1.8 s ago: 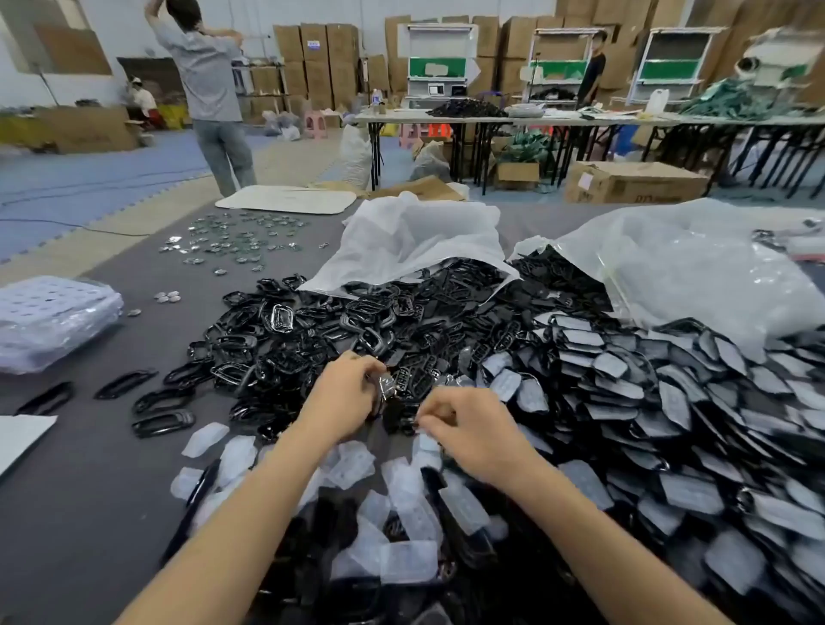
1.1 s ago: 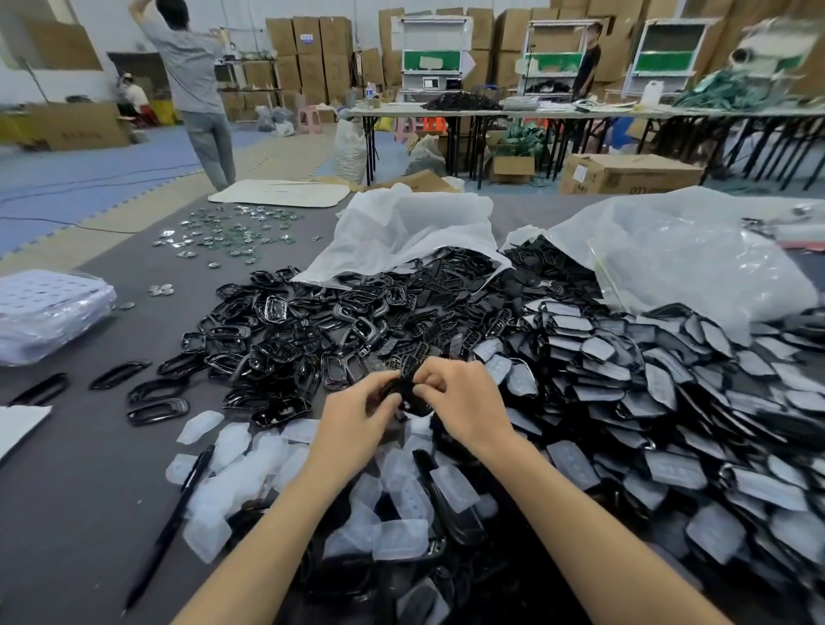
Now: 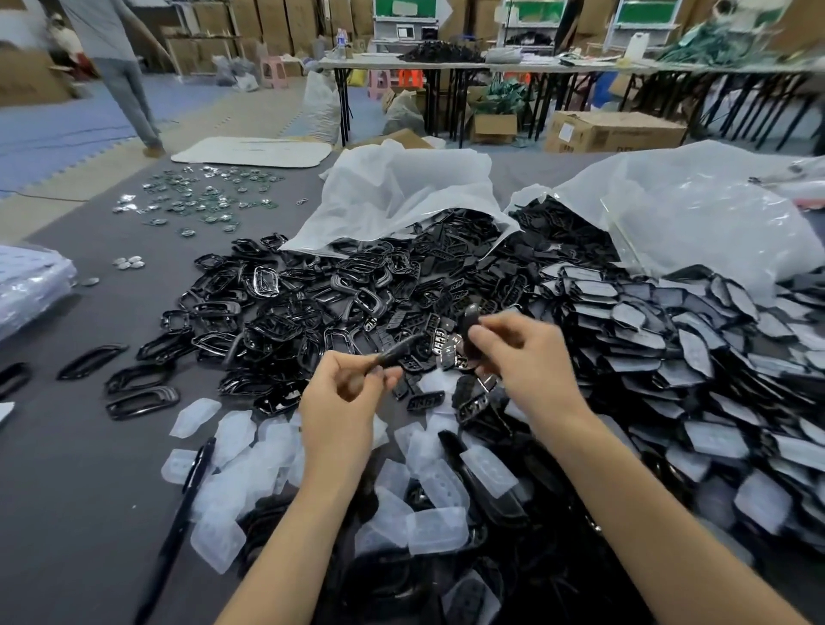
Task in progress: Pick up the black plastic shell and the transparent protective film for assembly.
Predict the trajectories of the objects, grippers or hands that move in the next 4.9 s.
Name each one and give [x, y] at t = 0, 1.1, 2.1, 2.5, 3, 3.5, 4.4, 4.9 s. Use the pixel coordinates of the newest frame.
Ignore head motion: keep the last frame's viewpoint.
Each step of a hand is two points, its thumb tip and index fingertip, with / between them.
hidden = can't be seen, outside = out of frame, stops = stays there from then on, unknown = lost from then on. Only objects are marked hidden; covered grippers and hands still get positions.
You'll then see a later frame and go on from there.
glossy black plastic shell frame: [391, 356] [485, 399] [454, 393] [452, 410] [493, 416] [492, 416] [488, 405] [502, 413]
small black button insert: [470, 327] [501, 391] [520, 384] [503, 396] [535, 392] [537, 395] [537, 401] [516, 408]
left hand: [379, 369]/[375, 367] [471, 418]/[468, 396] [440, 399]/[454, 393] [427, 403]/[451, 400] [462, 413]/[496, 397] [461, 413]/[456, 372] [471, 416]/[455, 411] [486, 433]/[476, 428]
right hand: [469, 334]/[464, 332] [510, 401]/[497, 394] [524, 383]/[526, 383] [503, 392]/[511, 380] [550, 398]/[562, 396] [562, 398]/[557, 389] [557, 402]/[552, 387] [536, 415]/[531, 402]

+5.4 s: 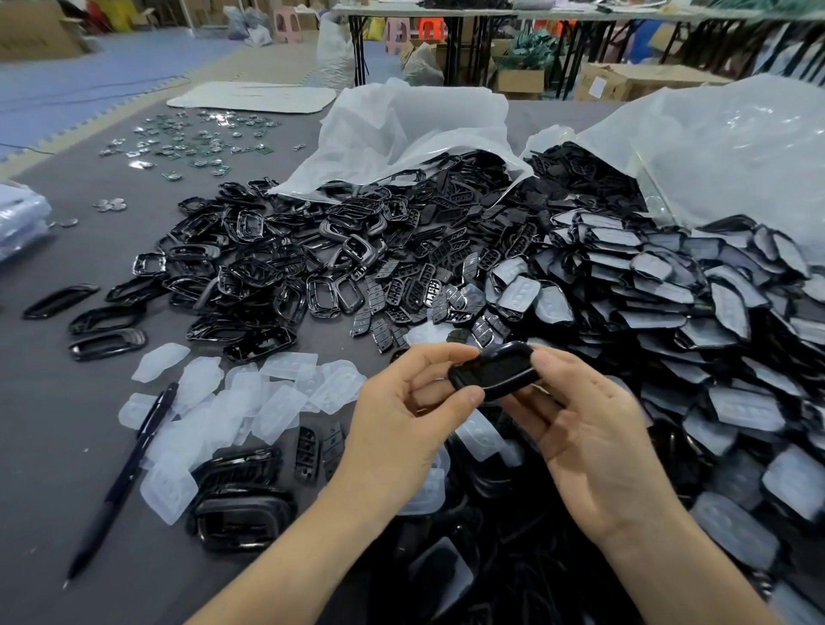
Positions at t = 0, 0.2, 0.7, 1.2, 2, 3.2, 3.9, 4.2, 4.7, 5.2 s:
glossy black plastic shell frame: [494, 371] [490, 371] [487, 373] [512, 383] [392, 340] [441, 376] [465, 382] [477, 389] [484, 388] [489, 396]
small black button insert: [498, 372] [494, 373] hidden hidden [393, 339] [442, 373] hidden hidden hidden hidden
translucent protective film: [480, 434] [480, 434] [480, 434] [480, 434] [480, 434] [537, 369] [489, 406] [495, 404] stops
left hand: [479, 393]/[484, 356] [479, 390]/[482, 352] [469, 378]/[477, 349] [463, 371]/[485, 390] [394, 345]/[399, 325] [444, 380]/[445, 360] [486, 393]/[496, 362] [481, 403]/[504, 353] [482, 409]/[511, 352] [484, 409]/[514, 352]
right hand: [538, 360]/[513, 350] [525, 369]/[521, 356] [517, 374]/[498, 363] [547, 359]/[535, 371] [481, 399]/[487, 387] [528, 352]/[527, 355] [485, 388]/[488, 384] [484, 380]/[496, 379] [489, 375]/[500, 369] [492, 379]/[524, 367]

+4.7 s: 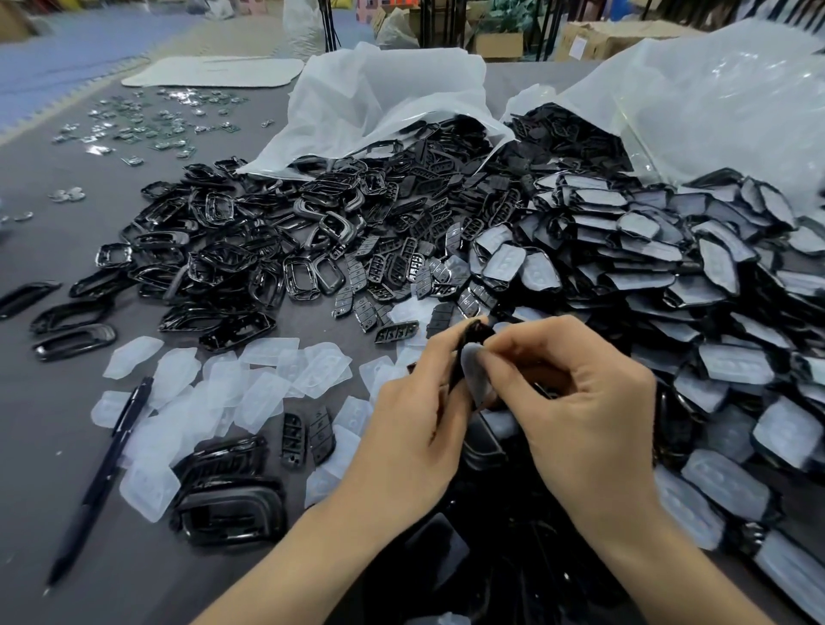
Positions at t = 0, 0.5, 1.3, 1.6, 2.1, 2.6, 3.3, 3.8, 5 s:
glossy black plastic shell frame: [470, 362] [476, 369] [483, 391] [483, 393] [488, 395] [475, 384] [483, 382] [476, 388] [472, 369]
translucent protective film: [477, 374] [482, 376] [485, 389] [487, 391] [495, 392] [480, 381] [486, 379] [477, 390] [469, 365]
left hand: [470, 383]/[497, 323] [472, 383]/[500, 323] [473, 386]/[485, 299] [479, 385]/[489, 318] [486, 390]/[494, 313] [451, 381]/[479, 309] [472, 359]/[511, 345] [471, 360]/[454, 415] [477, 384]/[501, 350]
right hand: [475, 348]/[486, 341] [479, 352]/[510, 337] [485, 364]/[487, 351] [485, 367]/[488, 355] [487, 343]/[479, 360] [484, 338]/[473, 348] [485, 340]/[478, 348] [473, 358]/[472, 363] [478, 370]/[489, 344]

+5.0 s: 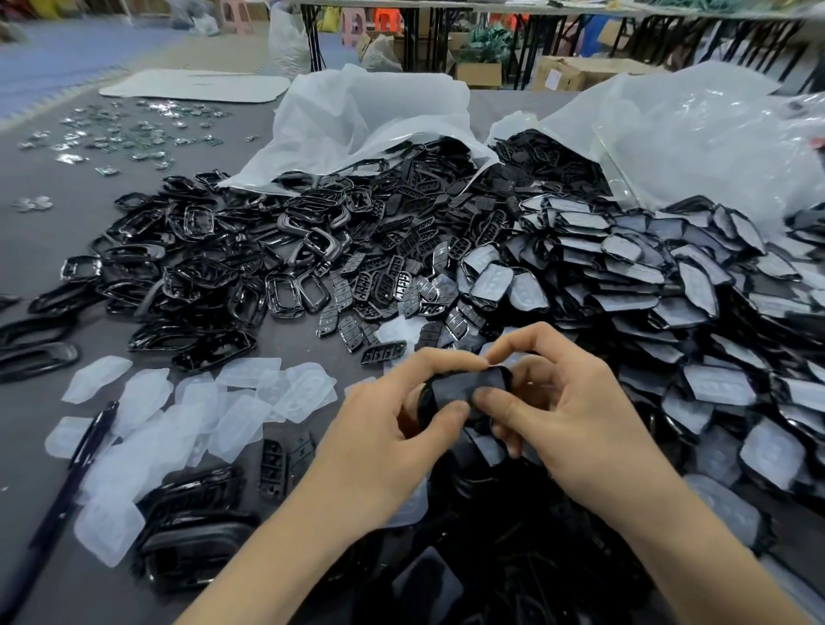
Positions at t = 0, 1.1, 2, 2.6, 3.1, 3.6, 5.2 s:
glossy black plastic shell frame: [464, 392] [477, 377] [480, 374] [496, 387] [508, 410] [485, 413] [483, 368]
translucent protective film: [464, 389] hidden hidden [504, 382] [508, 410] [485, 413] hidden
left hand: [469, 408]/[494, 372] [452, 370]/[483, 360] [458, 383]/[482, 364] [480, 404]/[497, 382] [504, 437]/[526, 375] [465, 395]/[494, 399] [448, 389]/[483, 354]
right hand: [470, 393]/[481, 366] [517, 358]/[491, 353] [529, 349]/[495, 352] [516, 366]/[511, 362] [513, 392]/[501, 375] [493, 389]/[490, 386] [533, 366]/[517, 338]

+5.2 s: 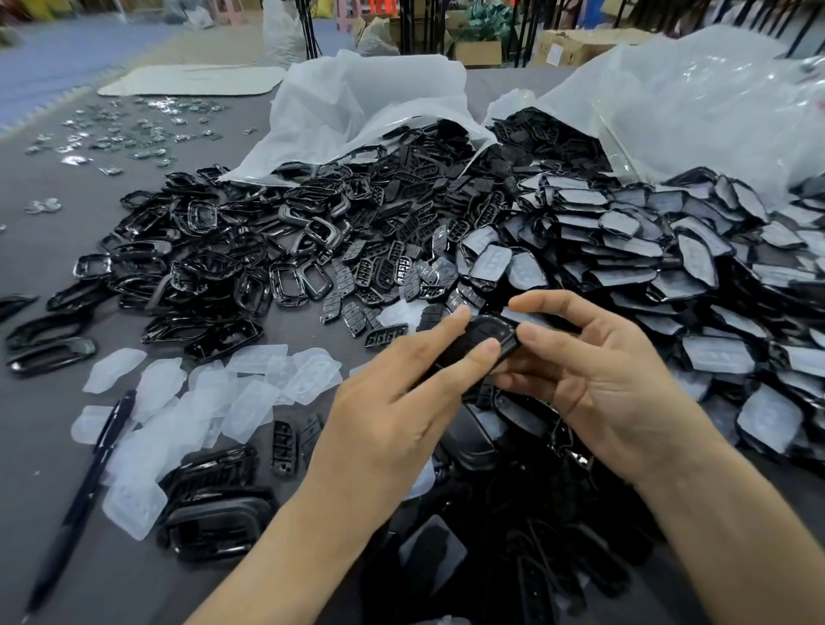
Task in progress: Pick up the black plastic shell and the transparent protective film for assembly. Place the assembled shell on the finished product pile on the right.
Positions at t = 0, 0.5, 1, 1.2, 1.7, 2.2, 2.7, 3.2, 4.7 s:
glossy black plastic shell frame: [480, 344] [481, 353] [705, 350] outside outside hidden hidden hidden hidden
translucent protective film: hidden hidden [708, 351] outside outside hidden hidden hidden hidden
small black button insert: hidden hidden hidden hidden hidden hidden [397, 329] [440, 324] [515, 326]
right hand: [526, 339]/[511, 313] [509, 345]/[487, 330] [740, 337]/[751, 335] outside outside [420, 360]/[413, 317] [430, 363]/[417, 343] [437, 343]/[442, 345] [534, 317]/[522, 301]

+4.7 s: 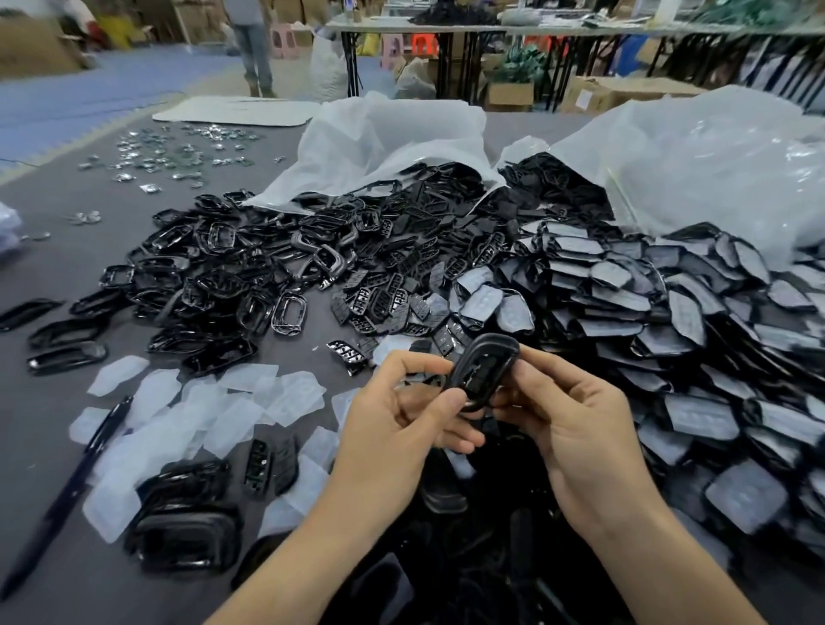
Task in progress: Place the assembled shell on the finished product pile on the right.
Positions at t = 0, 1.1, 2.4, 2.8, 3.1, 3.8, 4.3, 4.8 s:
glossy black plastic shell frame: [481, 371] [452, 354] [453, 410] [456, 405] [453, 401] [450, 395] [460, 395] [384, 349]
small black button insert: [486, 371] [509, 370] [452, 410] [455, 405] [451, 403] [453, 395] [417, 370] [385, 347]
left hand: [459, 393]/[452, 373] [430, 372]/[430, 347] [423, 379]/[447, 350] [435, 382]/[448, 354] [440, 386]/[447, 352] [439, 383]/[435, 345] [457, 406]/[462, 364] [377, 346]/[370, 333]
right hand: [506, 363]/[493, 347] [521, 363]/[508, 356] [482, 398]/[456, 409] [473, 416]/[458, 398] [470, 413]/[458, 399] [473, 412]/[461, 400] [481, 406]/[472, 393] [510, 378]/[505, 383]

